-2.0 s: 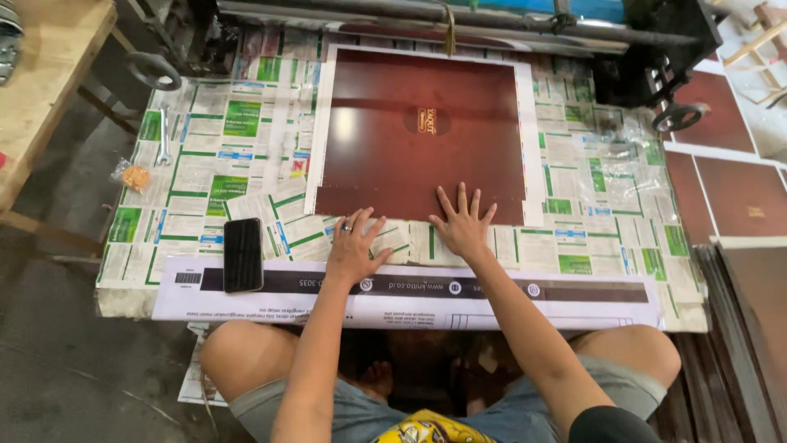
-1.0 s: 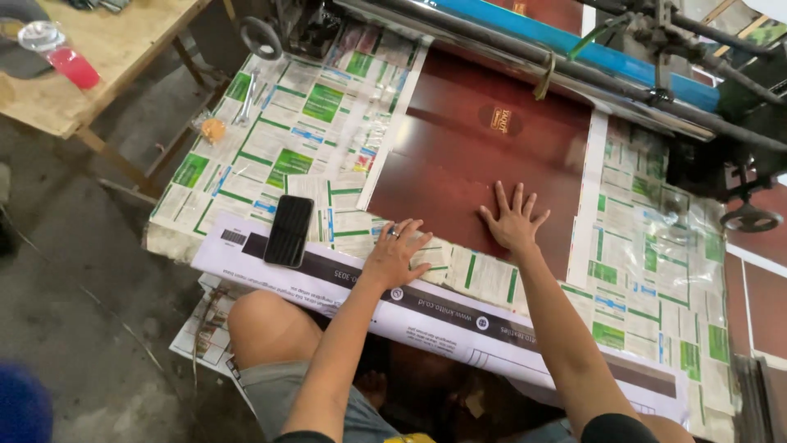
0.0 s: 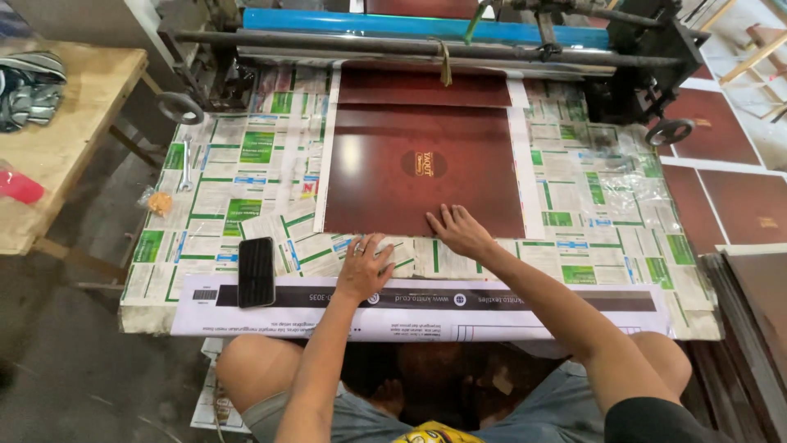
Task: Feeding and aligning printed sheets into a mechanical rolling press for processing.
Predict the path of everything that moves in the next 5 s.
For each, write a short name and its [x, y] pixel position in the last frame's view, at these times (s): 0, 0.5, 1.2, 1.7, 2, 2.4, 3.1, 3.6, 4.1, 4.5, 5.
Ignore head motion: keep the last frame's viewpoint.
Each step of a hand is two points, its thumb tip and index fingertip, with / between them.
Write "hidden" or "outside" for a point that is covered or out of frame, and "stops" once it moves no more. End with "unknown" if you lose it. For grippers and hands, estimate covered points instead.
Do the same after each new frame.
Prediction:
maroon printed sheet with gold logo: [424, 169] [426, 160] [427, 133] [433, 115] [440, 100] [437, 88] [437, 88] hidden hidden hidden hidden
maroon printed sheet with gold logo: hidden [422, 211] [422, 211] [422, 211] [422, 211] [422, 211] [425, 152] [426, 167] [425, 144] [425, 135] [426, 124]
right hand: [438, 229]/[426, 211] [445, 211]/[436, 196] [430, 226]/[440, 196] [429, 206]/[442, 175] [427, 189]/[440, 158] [416, 228]/[427, 191] [434, 200]/[426, 186] [421, 256]/[433, 225] [422, 235]/[436, 203] [424, 225]/[437, 193] [422, 212]/[438, 180]

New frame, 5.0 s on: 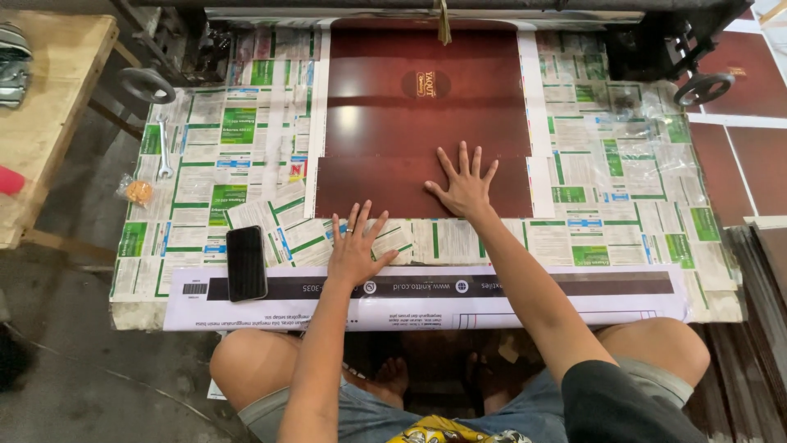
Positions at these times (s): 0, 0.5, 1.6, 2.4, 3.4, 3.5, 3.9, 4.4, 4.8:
maroon printed sheet with gold logo: [424, 86] [420, 57] hidden hidden hidden hidden hidden hidden hidden
maroon printed sheet with gold logo: [421, 187] [421, 187] [413, 129] [418, 111] [423, 77] [423, 72] [421, 55] [421, 55] hidden
maroon printed sheet with gold logo: hidden hidden [419, 170] [419, 170] [419, 170] [419, 170] [419, 170] [426, 143] [414, 145]
right hand: [424, 185]/[441, 149] [417, 172]/[434, 133] [437, 207]/[435, 184] [427, 206]/[438, 172] [426, 172]/[440, 138] [426, 166]/[441, 132] [419, 221]/[426, 180] [431, 185]/[430, 168] [424, 223]/[433, 192]

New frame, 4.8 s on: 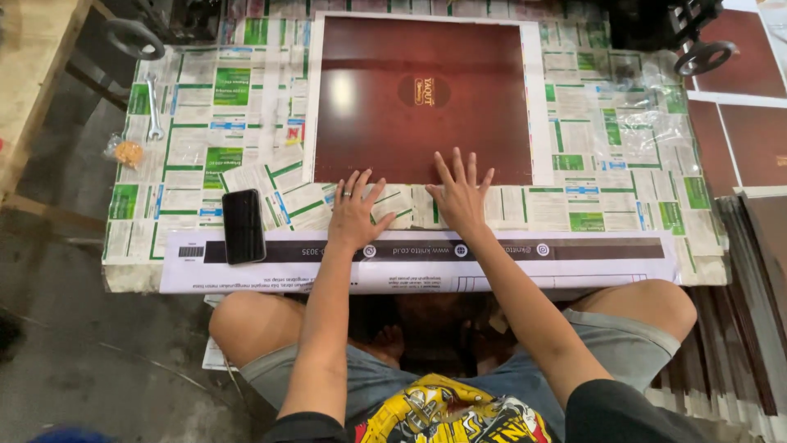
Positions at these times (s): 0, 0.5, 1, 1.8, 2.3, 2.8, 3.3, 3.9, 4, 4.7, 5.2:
maroon printed sheet with gold logo: [423, 94] [421, 72] [426, 46] [429, 7] [429, 7] hidden hidden hidden hidden hidden hidden
maroon printed sheet with gold logo: [420, 160] [420, 160] [420, 160] [420, 160] [435, 105] [437, 79] [417, 81] [414, 44] [413, 38] [417, 1] [417, 1]
maroon printed sheet with gold logo: hidden hidden hidden hidden hidden [411, 156] [411, 156] [411, 156] [411, 156] [411, 156] [414, 99]
right hand: [425, 186]/[436, 155] [422, 177]/[436, 143] [422, 151]/[439, 117] [413, 186]/[428, 140] [426, 190]/[427, 148] [436, 148]/[434, 130] [424, 183]/[440, 151] [425, 147]/[442, 114] [424, 142]/[441, 109] [415, 188]/[421, 142] [422, 174]/[415, 152]

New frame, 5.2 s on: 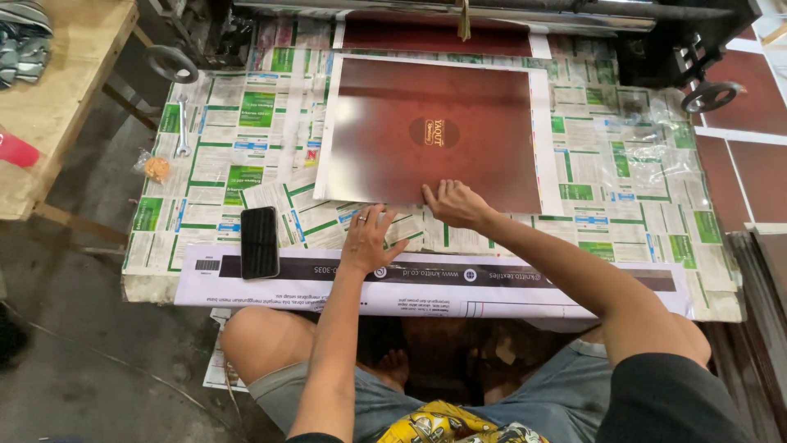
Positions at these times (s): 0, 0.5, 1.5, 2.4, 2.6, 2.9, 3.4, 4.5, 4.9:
maroon printed sheet with gold logo: [434, 132] [436, 130] [440, 102] [427, 65] [426, 57] [426, 57] [426, 57] hidden hidden
maroon printed sheet with gold logo: hidden hidden [428, 175] [428, 175] [428, 175] [428, 175] [429, 168] [428, 106] [432, 91]
right hand: [435, 201]/[429, 180] [441, 182]/[445, 175] [427, 200]/[437, 169] [429, 159]/[442, 126] [422, 188]/[434, 149] [430, 238]/[433, 192] [435, 232]/[427, 207] [434, 201]/[449, 168] [431, 177]/[444, 145]

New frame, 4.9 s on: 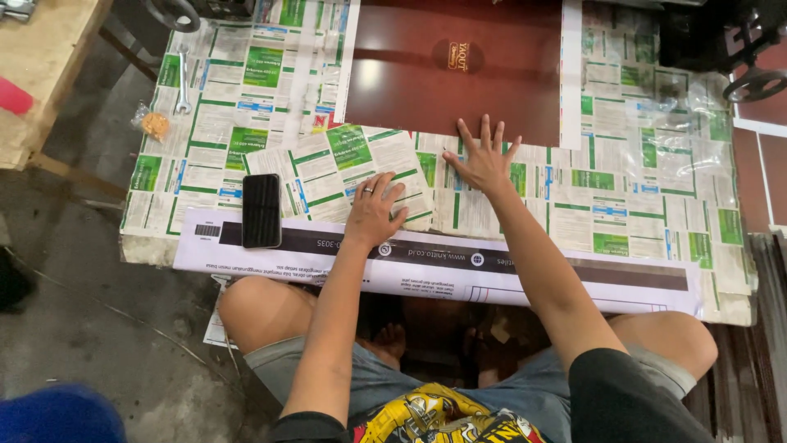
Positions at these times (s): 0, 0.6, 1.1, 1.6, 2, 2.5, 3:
maroon printed sheet with gold logo: [457, 59] [472, 24] [497, 25] [497, 25] hidden hidden hidden
left hand: [405, 210]/[401, 187] [405, 204]/[403, 182] [410, 209]/[408, 186] [459, 301]/[465, 278] [473, 323]/[486, 303] [392, 264]/[426, 237] [391, 243]/[399, 235]
right hand: [442, 155]/[460, 121] [448, 119]/[469, 86] [470, 285]/[458, 245] [473, 284]/[472, 253] [505, 294]/[508, 249] [451, 363]/[428, 284] [607, 362]/[614, 331]

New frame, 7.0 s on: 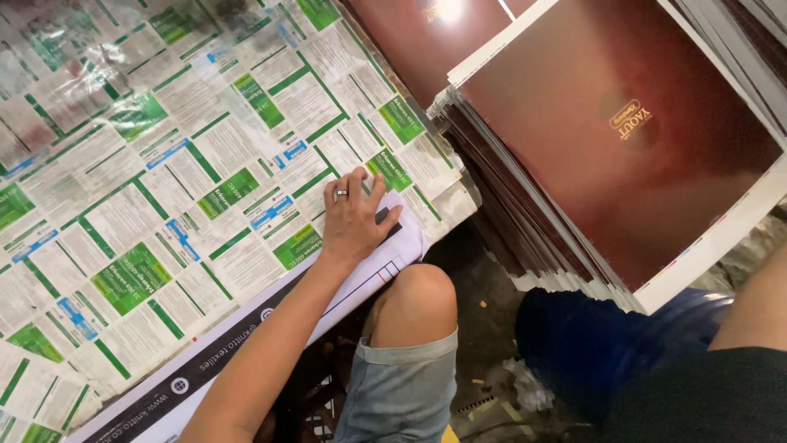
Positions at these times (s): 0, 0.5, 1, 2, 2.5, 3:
batch of maroon printed sheets: [630, 121] [630, 121] [630, 121] [592, 117] [598, 110] [604, 104]
left hand: [398, 211]/[379, 181] [397, 213]/[378, 184] [399, 218]/[380, 191] [444, 261]/[425, 228] [265, 397]/[272, 374] [188, 427]/[202, 404]

